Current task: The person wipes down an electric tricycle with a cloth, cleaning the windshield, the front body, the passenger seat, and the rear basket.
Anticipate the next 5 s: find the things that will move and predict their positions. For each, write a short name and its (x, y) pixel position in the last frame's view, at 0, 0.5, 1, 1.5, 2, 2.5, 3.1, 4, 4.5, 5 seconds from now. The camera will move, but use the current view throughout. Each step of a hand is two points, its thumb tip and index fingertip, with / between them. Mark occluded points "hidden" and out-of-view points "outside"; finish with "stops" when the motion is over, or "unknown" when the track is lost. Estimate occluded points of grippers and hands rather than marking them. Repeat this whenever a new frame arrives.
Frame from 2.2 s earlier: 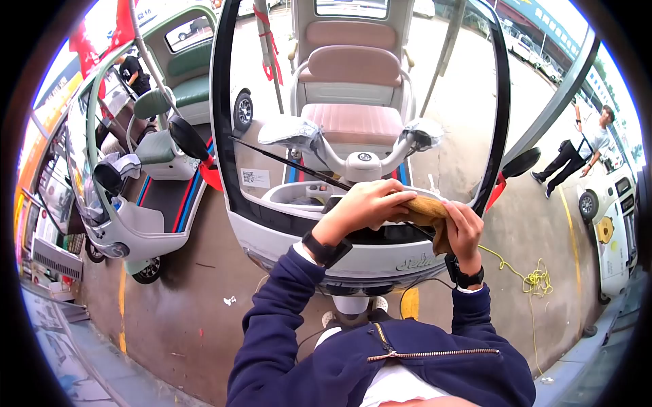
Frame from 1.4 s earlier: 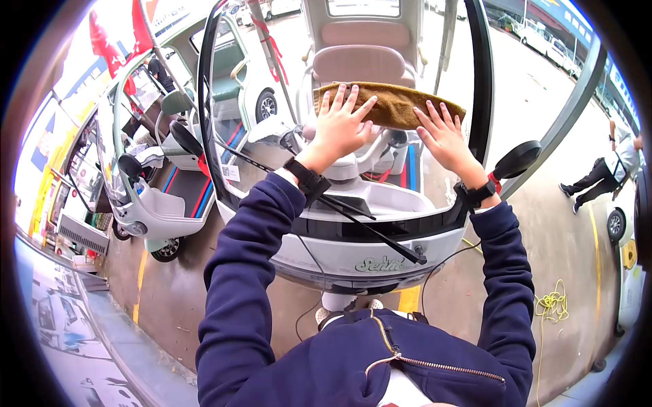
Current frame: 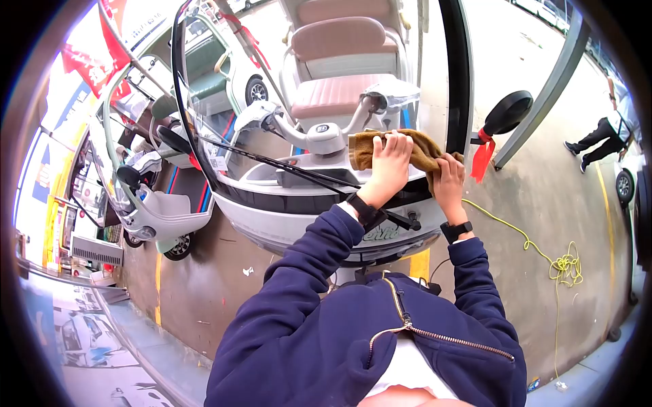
mustard-brown cloth: (405, 151) (398, 232) (324, 250) (256, 283) (218, 288) (206, 226) (215, 162) (211, 172) (211, 161) (210, 149)
left hand: (404, 159)/(406, 135) (391, 253)/(387, 240) (321, 267)/(321, 263) (237, 287)/(249, 281) (204, 291)/(215, 292) (206, 249)/(209, 239) (224, 194)/(218, 174) (97, 185)/(106, 187) (106, 171)/(102, 170) (207, 173)/(204, 158)
right hand: (435, 169)/(435, 157) (413, 239)/(408, 231) (341, 251)/(338, 242) (267, 278)/(267, 280) (221, 271)/(226, 266) (210, 219)/(214, 206) (202, 169)/(197, 153) (211, 170)/(216, 158) unknown

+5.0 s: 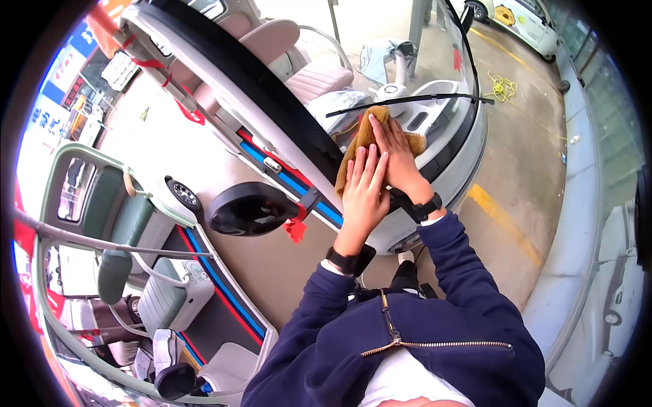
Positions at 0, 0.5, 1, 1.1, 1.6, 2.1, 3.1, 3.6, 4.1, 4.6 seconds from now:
mustard-brown cloth: (372, 144) (445, 145) (451, 145) (451, 145) (462, 136) (465, 189) (456, 234) (477, 200) (506, 167) (447, 101)
left hand: (380, 186)/(386, 153) (440, 175)/(456, 147) (447, 175)/(458, 149) (449, 175)/(460, 147) (461, 157)/(473, 138) (458, 193)/(472, 176) (447, 223)/(448, 212) (466, 194)/(447, 175) (496, 156)/(488, 146) (450, 104)/(440, 89)
right hand: (368, 150)/(372, 116) (440, 142)/(454, 120) (445, 142)/(459, 122) (444, 143)/(459, 122) (460, 137)/(470, 118) (471, 184)/(477, 174) (474, 231)/(463, 225) (490, 202)/(485, 187) (513, 173)/(508, 169) (448, 96)/(443, 80)

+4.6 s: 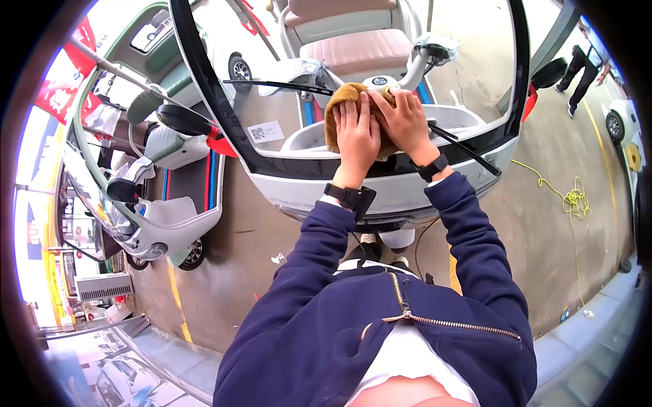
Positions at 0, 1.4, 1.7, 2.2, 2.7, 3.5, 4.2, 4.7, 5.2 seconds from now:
mustard-brown cloth: (365, 114) (363, 109) (363, 116) (359, 131) (364, 137) (386, 142) (367, 52) (452, 115) (465, 131)
left hand: (374, 120)/(362, 96) (373, 115)/(371, 92) (371, 120)/(367, 97) (361, 141)/(359, 119) (360, 146)/(359, 124) (353, 156)/(361, 135) (381, 78)/(365, 60) (447, 145)/(448, 132) (459, 154)/(463, 143)
right hand: (378, 110)/(369, 88) (381, 108)/(376, 93) (379, 114)/(375, 99) (371, 134)/(365, 118) (368, 140)/(364, 123) (413, 153)/(399, 139) (379, 75)/(365, 47) (461, 137)/(457, 117) (473, 153)/(474, 138)

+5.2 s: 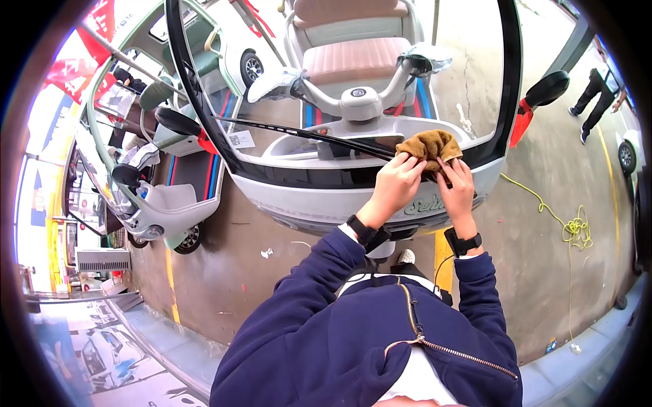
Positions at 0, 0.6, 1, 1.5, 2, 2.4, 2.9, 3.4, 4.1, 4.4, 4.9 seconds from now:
mustard-brown cloth: (430, 150) (388, 116) (470, 159) (467, 158) (467, 159) (457, 134) (382, 126) (399, 142) (383, 136) (318, 98) (324, 102)
black windshield wiper: (338, 141) (338, 141) (348, 143) (349, 137) (347, 140) (357, 144) (347, 145) (345, 143) (344, 137) (337, 135) (331, 132)
left hand: (419, 173)/(424, 163) (384, 151)/(375, 134) (373, 148)/(363, 148) (371, 134)/(365, 135) (372, 138)/(370, 136) (373, 143)/(372, 140) (371, 147)/(370, 146) (368, 153)/(369, 155) (356, 146)/(357, 145) stops
right hand: (439, 173)/(440, 158) (410, 119)/(398, 110) (475, 172)/(480, 159) (472, 172)/(480, 158) (472, 172)/(479, 159) (457, 137)/(462, 121) (382, 139)/(365, 115) (397, 156)/(385, 134) (395, 117)/(366, 110) (373, 71)/(341, 54) (314, 123)/(295, 120)

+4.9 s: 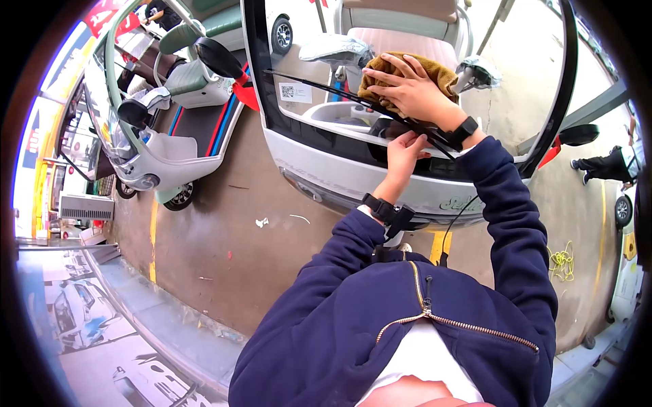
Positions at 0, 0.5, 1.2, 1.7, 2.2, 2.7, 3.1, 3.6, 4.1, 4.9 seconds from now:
mustard-brown cloth: (407, 81) (372, 73) (468, 150) (390, 169) (373, 151) (347, 90) (342, 94) (344, 111) (344, 108) (344, 151)
black windshield wiper: (387, 112) (371, 108) (376, 106) (387, 112) (372, 105) (372, 102) (378, 104) (372, 100) stops
left hand: (423, 135)/(426, 135) (378, 127)/(372, 114) (322, 78)/(322, 81) (314, 85)/(314, 87) (317, 87)/(315, 89) (319, 80)/(322, 81) (319, 80)/(321, 85) (320, 97)/(321, 100) (327, 109)/(321, 97) (330, 149)/(325, 142)
right hand: (391, 97)/(372, 89) (347, 84)/(334, 81) (482, 146)/(484, 132) (389, 177)/(385, 168) (361, 162)/(359, 143) (325, 104)/(329, 83) (323, 110)/(327, 89) (330, 129)/(326, 110) (334, 132)/(339, 106) (336, 170)/(342, 148)

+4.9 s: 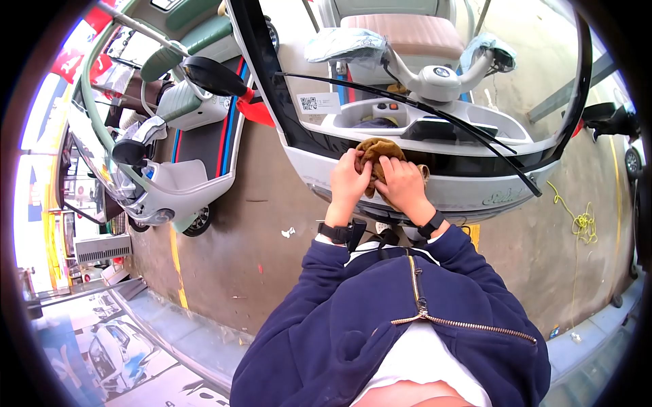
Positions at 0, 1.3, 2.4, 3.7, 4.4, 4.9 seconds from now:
mustard-brown cloth: (383, 161) (567, 171) (505, 131) (538, 140) (361, 224) (257, 243)
black windshield wiper: (426, 108) (450, 129) (447, 129) (420, 102) stops
left hand: (367, 161)/(360, 154) (451, 135)/(457, 130) (451, 140)/(459, 127) (447, 184)/(445, 157) (355, 255)/(342, 221) (252, 266)/(246, 244)
right hand: (376, 183)/(381, 158) (553, 185)/(574, 185) (519, 140)/(510, 126) (532, 139)/(533, 127) (356, 248)/(357, 230) (275, 245)/(269, 224)

